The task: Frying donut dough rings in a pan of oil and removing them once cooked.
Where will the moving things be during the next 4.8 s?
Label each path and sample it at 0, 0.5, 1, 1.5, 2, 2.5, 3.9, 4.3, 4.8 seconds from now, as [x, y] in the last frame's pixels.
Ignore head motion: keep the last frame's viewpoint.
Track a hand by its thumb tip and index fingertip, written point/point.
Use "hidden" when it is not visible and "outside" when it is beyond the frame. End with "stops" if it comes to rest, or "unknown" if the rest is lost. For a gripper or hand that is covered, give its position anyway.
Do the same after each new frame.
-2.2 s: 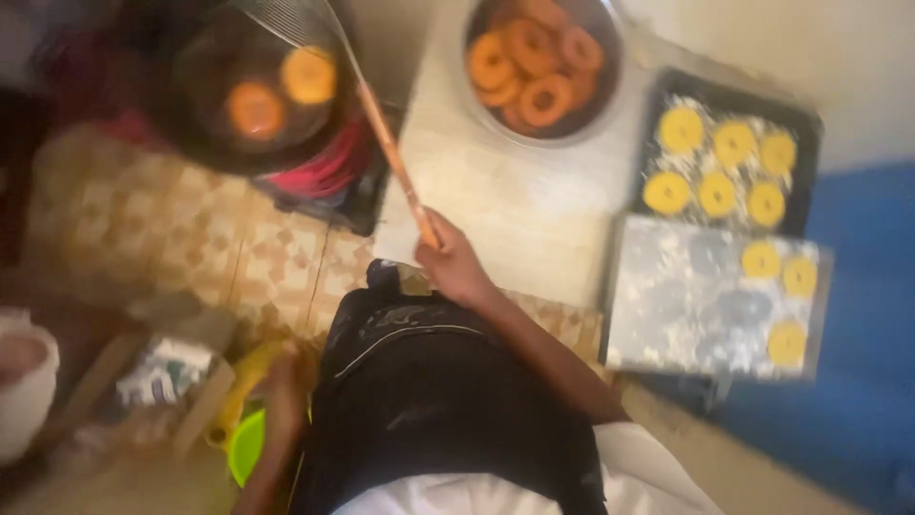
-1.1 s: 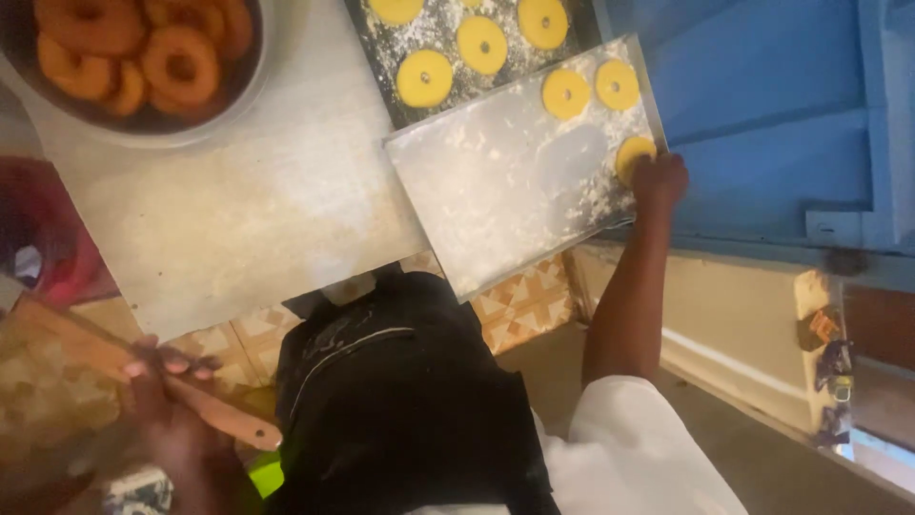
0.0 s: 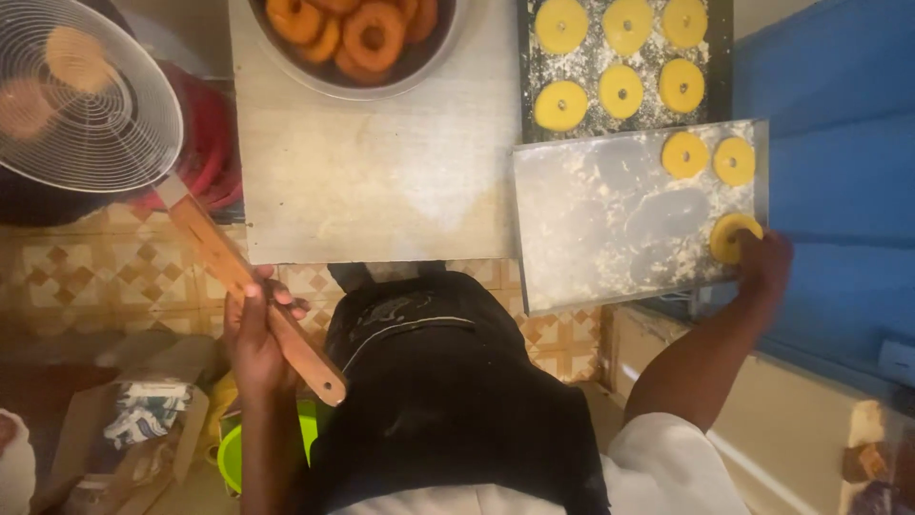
wire skimmer with wooden handle: [180, 203] [172, 203] [178, 209] [156, 207] [145, 220] [148, 211] [55, 283] outside outside
pale yellow dough ring: [735, 239] [614, 205] [565, 183] [563, 183] [561, 183] [561, 183] [544, 180] [203, 142] [37, 26]
left hand: [253, 287]/[266, 274] [242, 285]/[259, 268] [245, 285]/[259, 269] [230, 287]/[247, 270] [217, 294]/[232, 272] [217, 295]/[235, 274] [163, 335]/[175, 312] [100, 412]/[107, 388] [84, 506]/[91, 485]
right hand: [735, 236]/[740, 241] [627, 225]/[631, 200] [555, 186]/[588, 153] [580, 149]/[620, 144] [605, 140]/[642, 134] [547, 182]/[581, 149] [555, 166]/[560, 151] [209, 113]/[220, 82] outside

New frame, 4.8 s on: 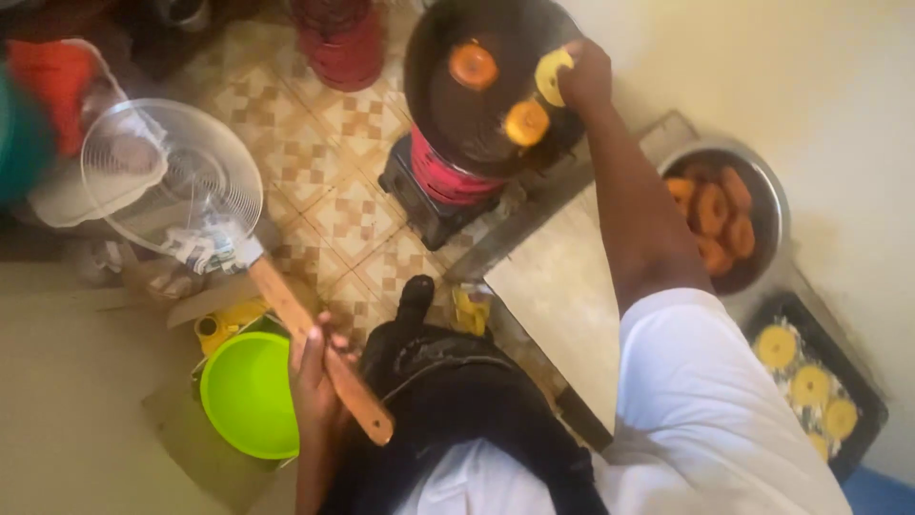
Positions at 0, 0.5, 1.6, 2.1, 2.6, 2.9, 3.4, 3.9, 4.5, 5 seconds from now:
wire skimmer with wooden handle: [257, 263] [237, 240] [557, 231] [593, 254] [600, 260] [601, 252] [584, 238] [554, 244] [582, 266] [552, 236]
pale yellow dough ring: [558, 77] [489, 98] stops
pale yellow dough ring: [792, 501] [792, 501] [792, 501] [779, 496] [752, 481] [724, 511] stops
left hand: [318, 333]/[320, 319] [291, 305]/[302, 293] [532, 300]/[541, 288] [567, 338]/[571, 321] [570, 336]/[576, 328] [568, 331]/[573, 321] [556, 311]/[560, 297] [523, 308]/[533, 298] [562, 328]/[559, 311] [529, 298]/[535, 286]
right hand: [563, 66]/[566, 51] [582, 51]/[576, 48] outside [782, 497]/outside [750, 486]/[769, 502] [733, 513]/outside unknown

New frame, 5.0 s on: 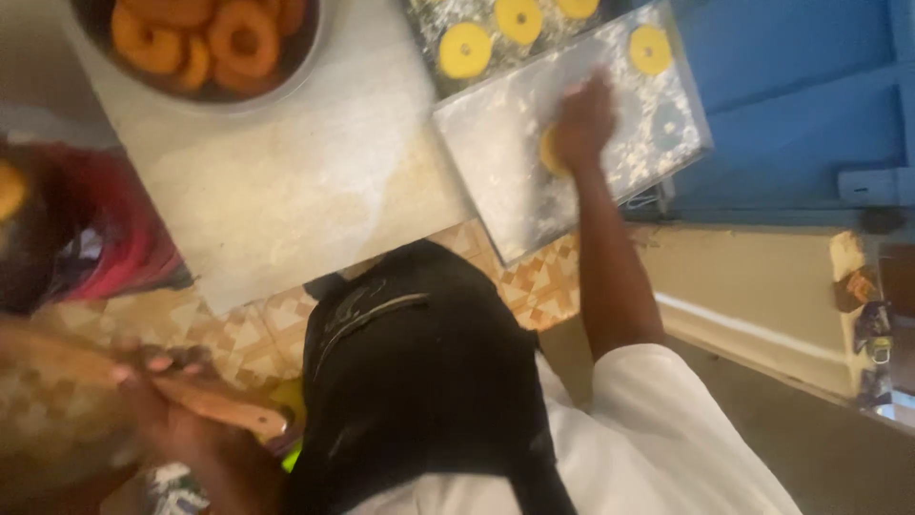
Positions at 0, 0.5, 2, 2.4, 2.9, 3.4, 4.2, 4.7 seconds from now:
wire skimmer with wooden handle: [11, 340] outside outside outside outside outside outside outside
pale yellow dough ring: [556, 149] [559, 151] outside outside outside stops
left hand: [124, 379]/[126, 352] [60, 410]/[71, 379] [86, 499]/[101, 481] [32, 500]/[43, 483] [61, 341]/[45, 311] [222, 394]/[243, 372] [272, 430]/[271, 424] [272, 424]/[266, 424]
right hand: [577, 98]/[593, 78] [559, 141]/[575, 139] outside outside [94, 382]/[101, 355] outside outside outside

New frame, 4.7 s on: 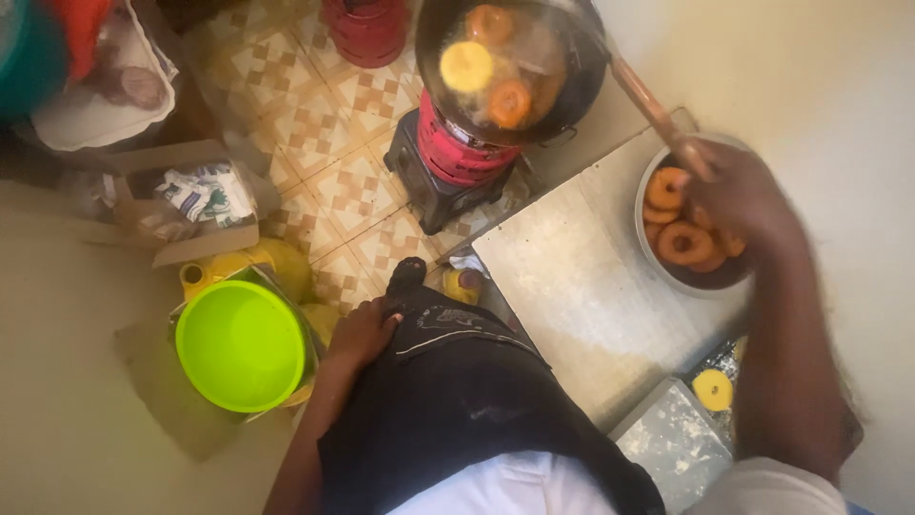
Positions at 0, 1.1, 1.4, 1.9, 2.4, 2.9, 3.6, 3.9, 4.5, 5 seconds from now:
wire skimmer with wooden handle: [615, 63] [560, 103] [582, 117] [604, 109] [587, 94] [575, 95] [555, 95] [552, 99] [543, 91] [537, 96]
right hand: [686, 187]/[682, 160] [616, 205]/[611, 178] [635, 237]/[641, 200] [636, 239]/[648, 202] [606, 221]/[618, 187] [601, 223]/[609, 186] [579, 204]/[592, 166] [556, 199]/[571, 161] [536, 193]/[556, 160] [536, 197]/[550, 174]

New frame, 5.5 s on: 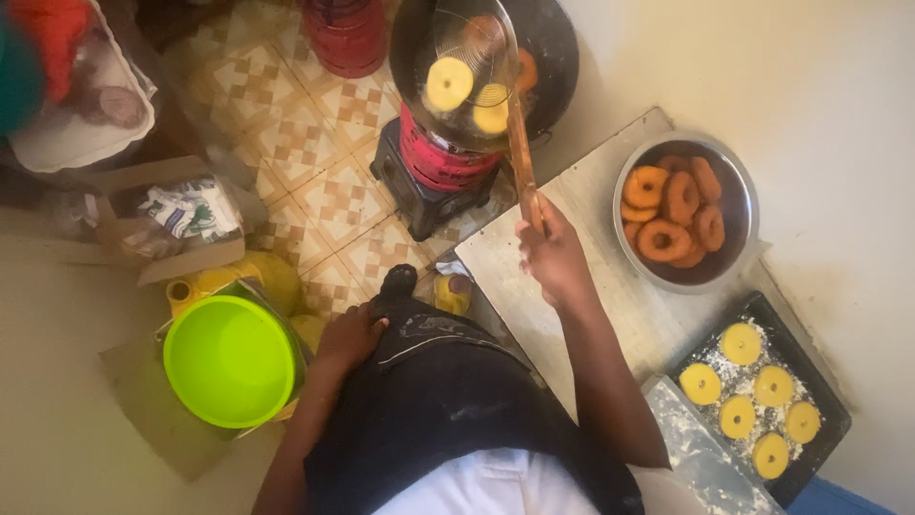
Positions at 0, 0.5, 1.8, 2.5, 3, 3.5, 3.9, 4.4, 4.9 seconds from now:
wire skimmer with wooden handle: [515, 106] [501, 146] [521, 95] [524, 99] [490, 109] [506, 111] [504, 116] [491, 125] [494, 125]
dark brown fried donut: [482, 36] [482, 36] [436, 32] [478, 15] [505, 61] [550, 72] [546, 70] [543, 79] [539, 71]
golden fried donut: [520, 70] [520, 70] [441, 63] [473, 41] [485, 44] [520, 41] [496, 51] [498, 45] [484, 71]
left hand: [388, 319]/[368, 311] [367, 325]/[354, 318] [346, 328]/[340, 324] [342, 333]/[336, 329] [342, 330]/[337, 324] [344, 330]/[338, 323] [346, 326]/[339, 319] stops
right hand: [521, 223]/[532, 193] [512, 275]/[529, 238] [581, 142]/[578, 142] [573, 156]/[579, 159] [521, 198]/[517, 189] [515, 202]/[516, 192] [512, 211]/[511, 195] [511, 221]/[507, 205] [509, 223]/[505, 204]

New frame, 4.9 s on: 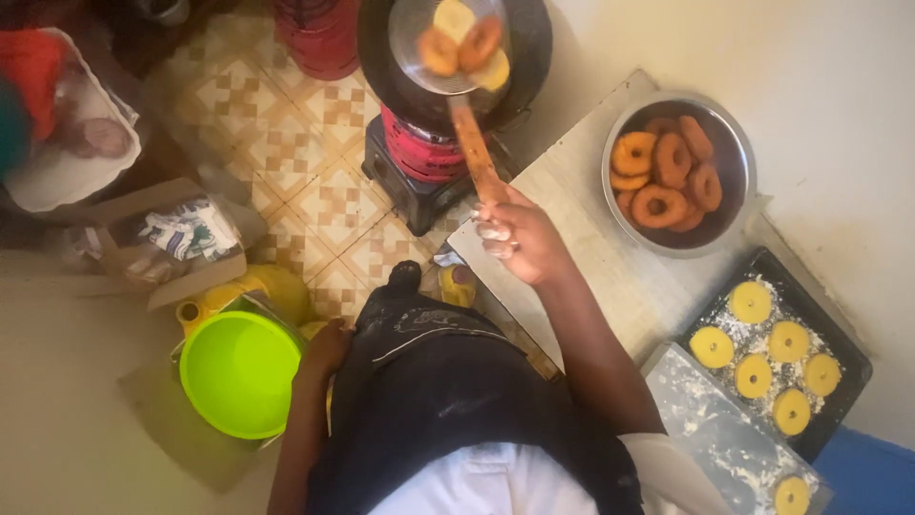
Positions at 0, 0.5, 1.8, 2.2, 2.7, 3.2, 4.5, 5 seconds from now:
wire skimmer with wooden handle: [460, 107] [459, 106] [460, 102] [648, 124] [766, 239] [752, 271] [769, 313] [801, 339]
dark brown fried donut: [480, 43] [481, 47] [486, 34] [674, 41] [807, 179] [757, 200] [718, 197] [718, 197]
golden fried donut: [437, 51] [443, 32] [442, 33] [630, 50] [762, 177] [725, 191] hidden hidden
left hand: [353, 327]/[345, 319] [353, 327]/[347, 320] [355, 320]/[350, 314] [353, 321]/[346, 316] [367, 316]/[363, 303] [394, 298]/[383, 287] [447, 301]/[437, 291] [481, 316]/[466, 306]
right hand: [488, 205]/[482, 187] [486, 205]/[486, 191] [517, 225]/[510, 204] [604, 268]/[615, 245] [656, 330]/[702, 320] [649, 353]/[688, 345] [650, 384]/[689, 373] [688, 402]/[729, 394]

